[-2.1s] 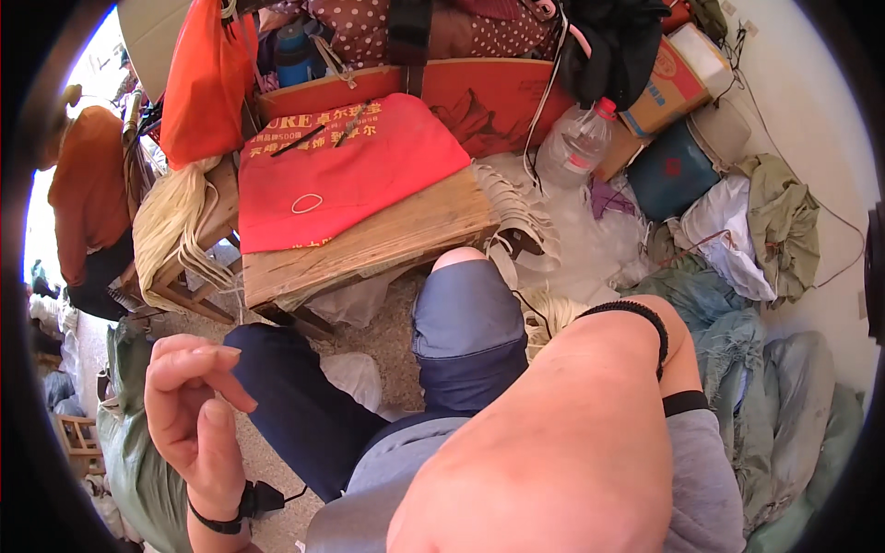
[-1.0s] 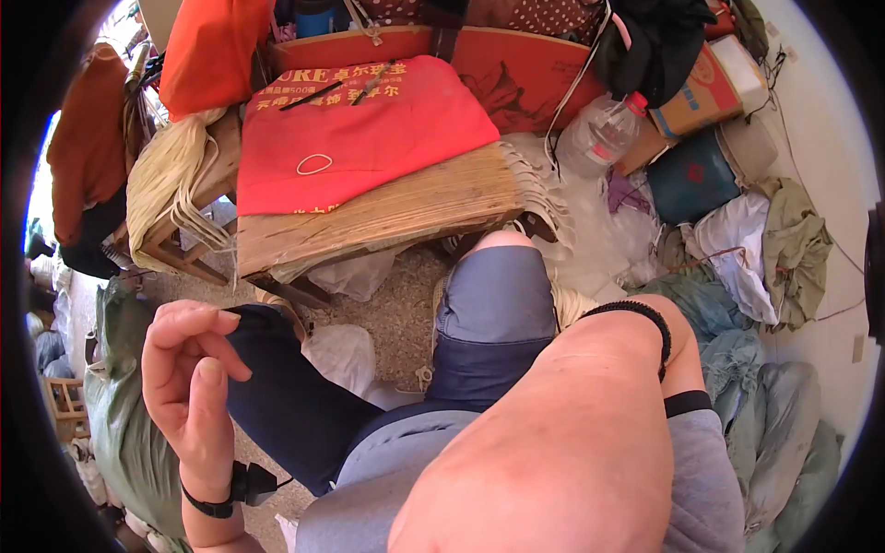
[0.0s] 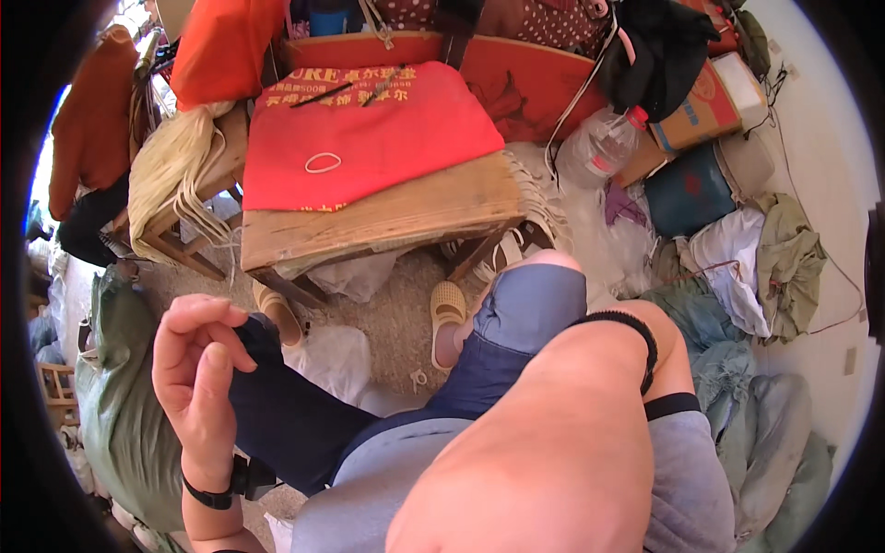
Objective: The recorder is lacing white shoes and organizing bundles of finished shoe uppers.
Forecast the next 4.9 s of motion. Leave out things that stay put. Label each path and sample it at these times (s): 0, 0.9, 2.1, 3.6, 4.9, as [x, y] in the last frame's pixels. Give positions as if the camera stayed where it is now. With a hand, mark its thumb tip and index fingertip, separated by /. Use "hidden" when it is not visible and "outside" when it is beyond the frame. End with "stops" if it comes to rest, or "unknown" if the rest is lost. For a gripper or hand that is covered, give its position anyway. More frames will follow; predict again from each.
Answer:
folded white tissue: hidden hidden [346, 321] [389, 507] [513, 252]
clear plastic bag: [332, 362] [332, 362] [332, 362] [332, 362] [303, 400]
left hand: [214, 348]/[221, 303] [255, 363]/[257, 326] [342, 318]/[349, 302] [218, 318]/[216, 303] [286, 418]/[267, 426]
right hand: outside outside [366, 334]/[350, 265] [551, 527]/outside [526, 240]/[523, 236]

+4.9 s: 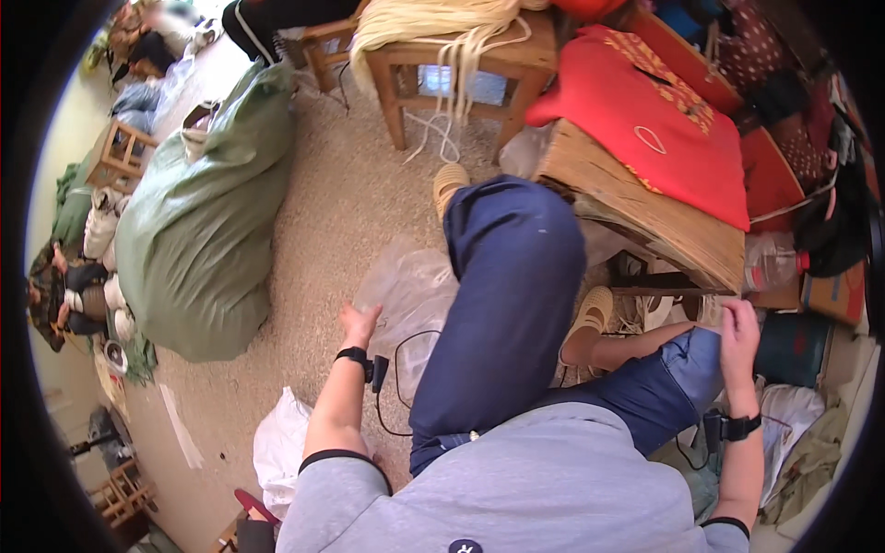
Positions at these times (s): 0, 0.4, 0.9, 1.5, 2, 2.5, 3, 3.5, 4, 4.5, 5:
clear plastic bag: [412, 304] [420, 311] [369, 305] [373, 369] [365, 361] [365, 361] [365, 361] [365, 361] hidden hidden hidden
left hand: [376, 308]/[348, 302] [378, 320]/[368, 314] [311, 307]/[308, 304] [410, 397]/[406, 399] [394, 405]/[375, 401] [376, 395]/[377, 394] [403, 483]/[390, 479] [383, 350]/[386, 347] [503, 446]/[643, 304] [688, 259]/[768, 279] [691, 270]/[766, 277]
right hand: [727, 312]/[726, 307] [727, 300]/[722, 304] [723, 278]/[721, 286] [730, 282]/[725, 287] [729, 278]/[727, 274] [754, 235]/[753, 235] [734, 281]/[730, 285] [722, 305]/[718, 302] [713, 309]/[709, 312] [714, 334]/[707, 337] [710, 334]/[706, 336]

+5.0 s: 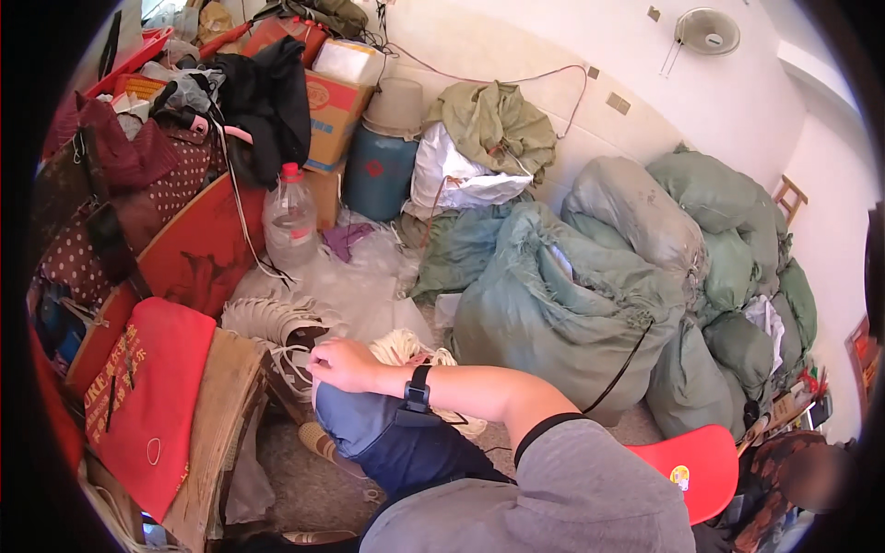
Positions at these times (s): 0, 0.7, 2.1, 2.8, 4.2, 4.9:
green woven sack with frayed opening: [560, 311] [560, 311] [569, 313] [566, 322] [580, 310] [573, 302]
tied bundle of white shoe uppers: hidden hidden hidden [585, 287] [588, 293] [621, 258]
right hand: [313, 368]/[317, 366] [329, 354]/[332, 356] [567, 297]/[572, 303] [624, 285]/[627, 285] [588, 349]/[592, 339] [560, 270]/[563, 269]

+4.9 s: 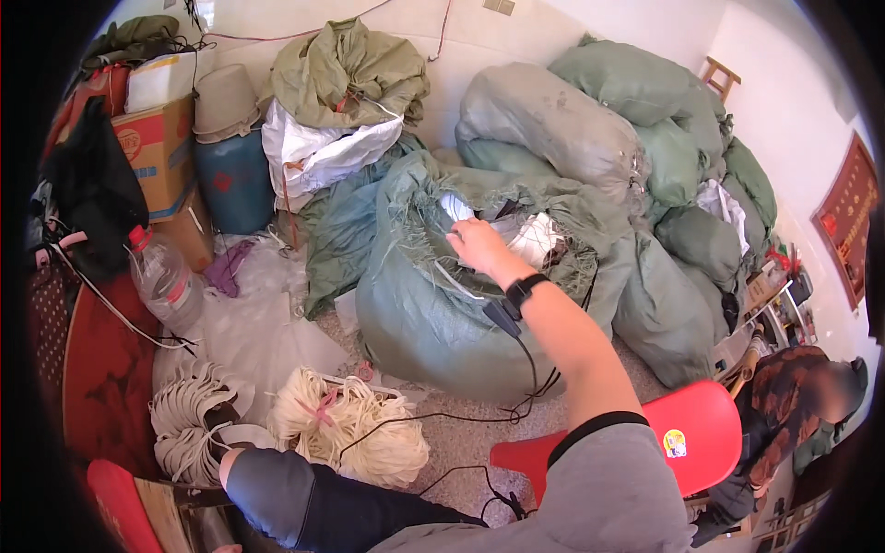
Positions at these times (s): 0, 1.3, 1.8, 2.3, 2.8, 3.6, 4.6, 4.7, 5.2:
green woven sack with frayed opening: [477, 290] [492, 293] [473, 334] [473, 334] [473, 334] [476, 325] [492, 310] [493, 308] [478, 303]
tied bundle of white shoe uppers: [532, 242] [532, 242] [499, 248] [462, 283] [403, 395] [450, 355] stops
left hand: outside/[233, 552] outside/[240, 549] outside outside outside outside outside outside outside
right hand: [454, 238]/[459, 232] [575, 193]/[574, 192] [503, 244]/[511, 242] [491, 162]/[494, 163] [393, 309]/[395, 301] [520, 193]/[519, 189] [579, 171]/[567, 157] [590, 165]/[579, 149] [615, 285]/[616, 286]

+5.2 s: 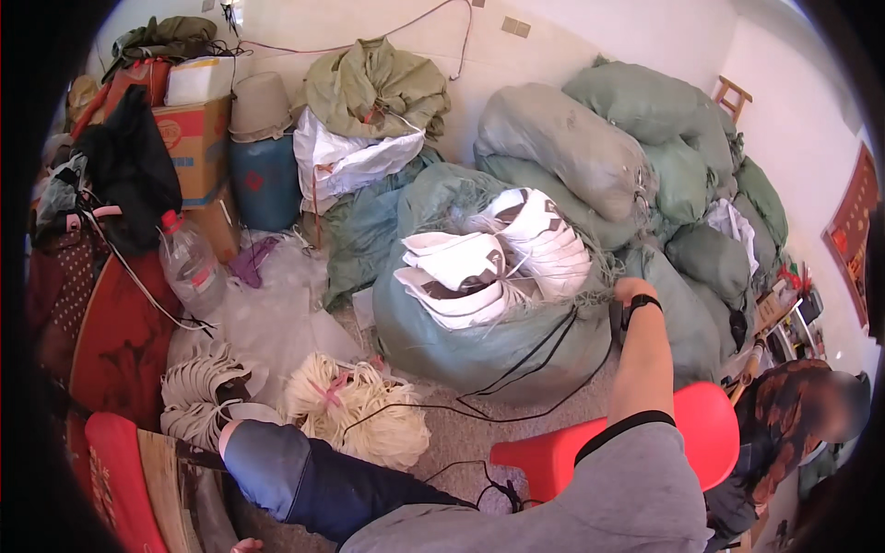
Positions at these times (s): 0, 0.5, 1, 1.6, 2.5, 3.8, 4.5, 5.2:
green woven sack with frayed opening: [491, 304] [488, 334] stops
tied bundle of white shoe uppers: [463, 276] [463, 276] [447, 315] [458, 270] [176, 282] [252, 435] [276, 398] [266, 398]
left hand: [236, 550]/[253, 542] [241, 543]/[255, 533] outside/[255, 551] outside/[254, 545] outside [243, 414]/[223, 389] [187, 426]/[194, 443] [168, 424]/[179, 444]
right hand: [622, 293]/[623, 295] [496, 216]/[489, 211] [478, 270]/[462, 263] [507, 202]/[507, 186] [129, 128]/[129, 124] [229, 416]/[208, 390] [393, 334]/[402, 326] [359, 442]/[351, 442]

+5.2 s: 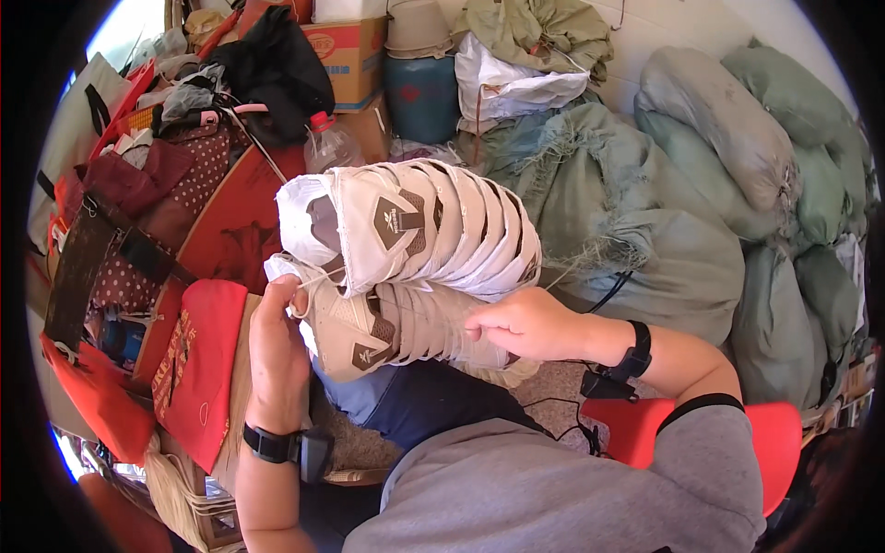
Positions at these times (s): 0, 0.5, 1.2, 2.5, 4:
tied bundle of white shoe uppers: [408, 270] [370, 265] [364, 300] [298, 327] outside
left hand: [288, 281]/[294, 302] [243, 305]/[257, 304] [242, 379]/[250, 397] [277, 401]/[289, 429] outside
right hand: [485, 334]/[477, 333] [580, 313]/[577, 321] [470, 145]/[449, 149] [428, 286]/[409, 308] [278, 304]/[280, 313]

